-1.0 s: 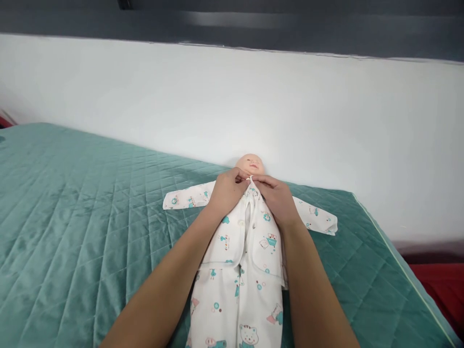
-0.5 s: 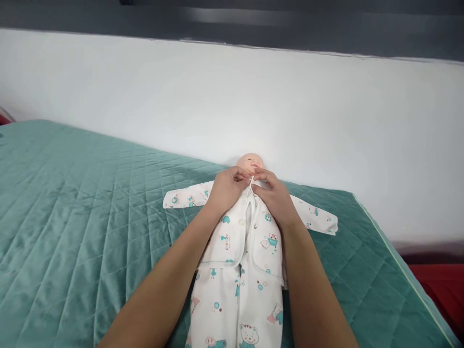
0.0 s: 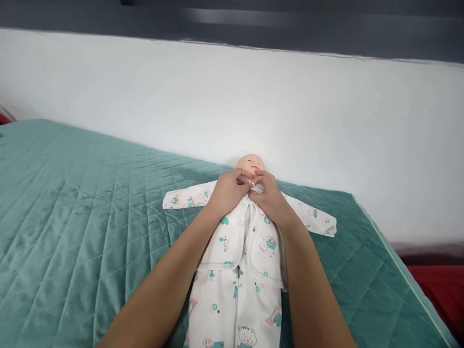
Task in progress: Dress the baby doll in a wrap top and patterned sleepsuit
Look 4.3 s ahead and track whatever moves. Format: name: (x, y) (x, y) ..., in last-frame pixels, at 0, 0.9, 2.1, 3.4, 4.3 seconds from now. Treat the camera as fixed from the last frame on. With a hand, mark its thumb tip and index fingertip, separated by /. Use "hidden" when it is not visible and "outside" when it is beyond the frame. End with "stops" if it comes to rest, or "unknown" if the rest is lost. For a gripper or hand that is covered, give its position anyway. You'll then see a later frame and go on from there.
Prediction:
left hand: (250, 185)/(253, 179) (243, 185)/(253, 183) (247, 200)/(246, 205) (250, 201)/(251, 204) (251, 202)/(247, 200)
right hand: (251, 191)/(252, 184) (255, 192)/(251, 189) (258, 213)/(261, 212) (254, 205)/(252, 204) (255, 209)/(255, 204)

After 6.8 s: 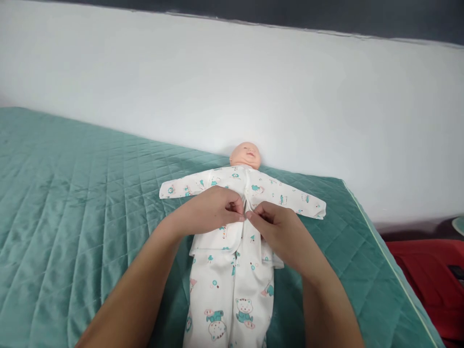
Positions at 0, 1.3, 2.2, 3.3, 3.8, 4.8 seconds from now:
white patterned button-up baby top: (243, 203) (242, 203) (242, 198) (240, 205) (238, 212) (238, 212)
white patterned baby trousers: (232, 295) (232, 295) (232, 295) (232, 295) (229, 308) (225, 300)
left hand: (241, 216)/(239, 222) (243, 217)/(239, 218) (236, 217)/(239, 215) (223, 227)/(222, 227) (221, 263)/(230, 249) outside
right hand: (250, 213)/(266, 229) (249, 198)/(248, 214) (239, 215)/(245, 211) (256, 203)/(256, 203) (255, 277)/(251, 279) outside

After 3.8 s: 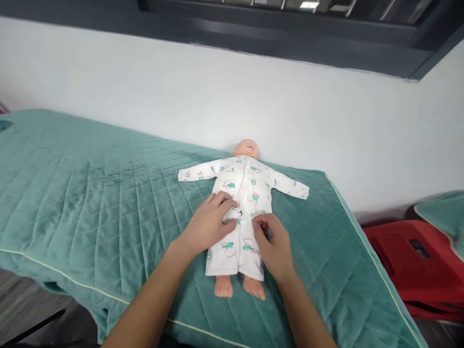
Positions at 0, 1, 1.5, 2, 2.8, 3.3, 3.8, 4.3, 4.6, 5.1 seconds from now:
left hand: (231, 216)/(237, 209) (208, 270)/(213, 270) (212, 291)/(222, 275) (233, 266)/(239, 262) (251, 296)/(258, 279) (249, 292)/(251, 278) (240, 285)/(249, 287) (233, 295)/(250, 289) (193, 220)/(196, 208) (179, 177)/(184, 166)
right hand: (255, 224)/(252, 226) (238, 269)/(228, 268) (271, 281)/(266, 268) (259, 274)/(256, 268) (265, 298)/(262, 298) (262, 301)/(257, 301) (257, 297)/(253, 291) (252, 296)/(250, 288) (251, 290)/(251, 297) (288, 206)/(291, 197)

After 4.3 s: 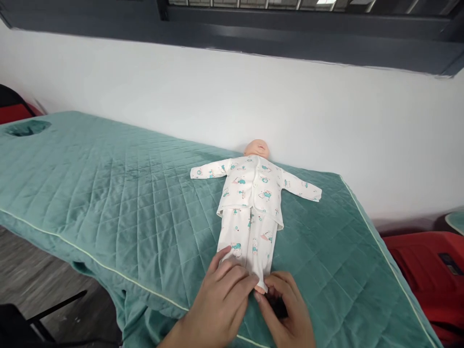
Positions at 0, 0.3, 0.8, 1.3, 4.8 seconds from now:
left hand: (242, 289)/(260, 284) (205, 215)/(208, 204) (192, 175)/(196, 165) (188, 167)/(190, 156) (220, 231)/(225, 215)
right hand: (261, 292)/(258, 284) (259, 287)/(260, 293) (300, 207)/(302, 198) (305, 199)/(313, 194) unknown

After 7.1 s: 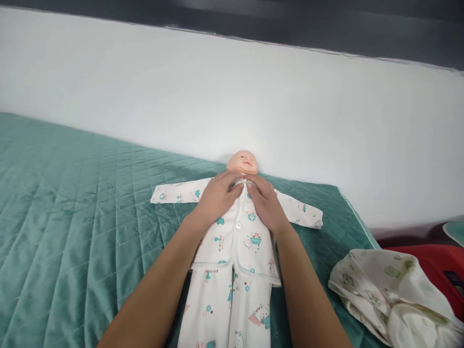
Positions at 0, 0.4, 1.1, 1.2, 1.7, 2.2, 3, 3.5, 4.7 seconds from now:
white patterned button-up baby top: (238, 227) (237, 227) (236, 226) (236, 227) (235, 226) (235, 227) (231, 230) (228, 229) (203, 217)
left hand: (239, 183)/(247, 177) (238, 180)/(247, 176) (240, 191)/(243, 196) (239, 196)/(242, 199) (243, 200)/(236, 202) (235, 204)/(236, 202) (234, 228)/(233, 231) (226, 212)/(220, 216) (206, 185)/(206, 177)
right hand: (249, 184)/(242, 177) (250, 177)/(246, 179) (249, 191)/(246, 183) (243, 197)/(239, 185) (241, 191)/(242, 199) (257, 186)/(257, 198) (239, 220)/(241, 230) (256, 211)/(253, 219) (272, 201)/(265, 191)

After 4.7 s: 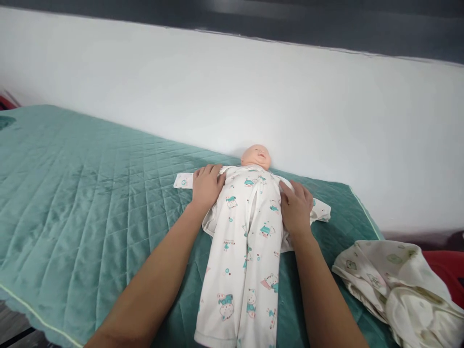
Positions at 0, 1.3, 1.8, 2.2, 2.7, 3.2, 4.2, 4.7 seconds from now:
white patterned button-up baby top: (218, 203) (212, 206) (212, 209) (217, 205) (216, 205) (215, 206) (292, 227) (291, 226)
baby doll: (251, 215) (250, 209) (252, 211) (262, 209) (259, 211) (256, 210) (251, 212) (249, 210)
left hand: (223, 174)/(222, 167) (209, 169)/(210, 167) (209, 169)/(213, 165) (201, 174)/(209, 170) (201, 175)/(205, 173) (205, 179)/(210, 169) (290, 195)/(291, 195) (291, 191)/(291, 186)
right hand: (284, 192)/(277, 183) (221, 179)/(217, 175) (219, 180)/(218, 172) (233, 171)/(232, 167) (227, 175)/(227, 170) (240, 167)/(237, 163) (299, 196)/(297, 184) (302, 196)/(298, 185)

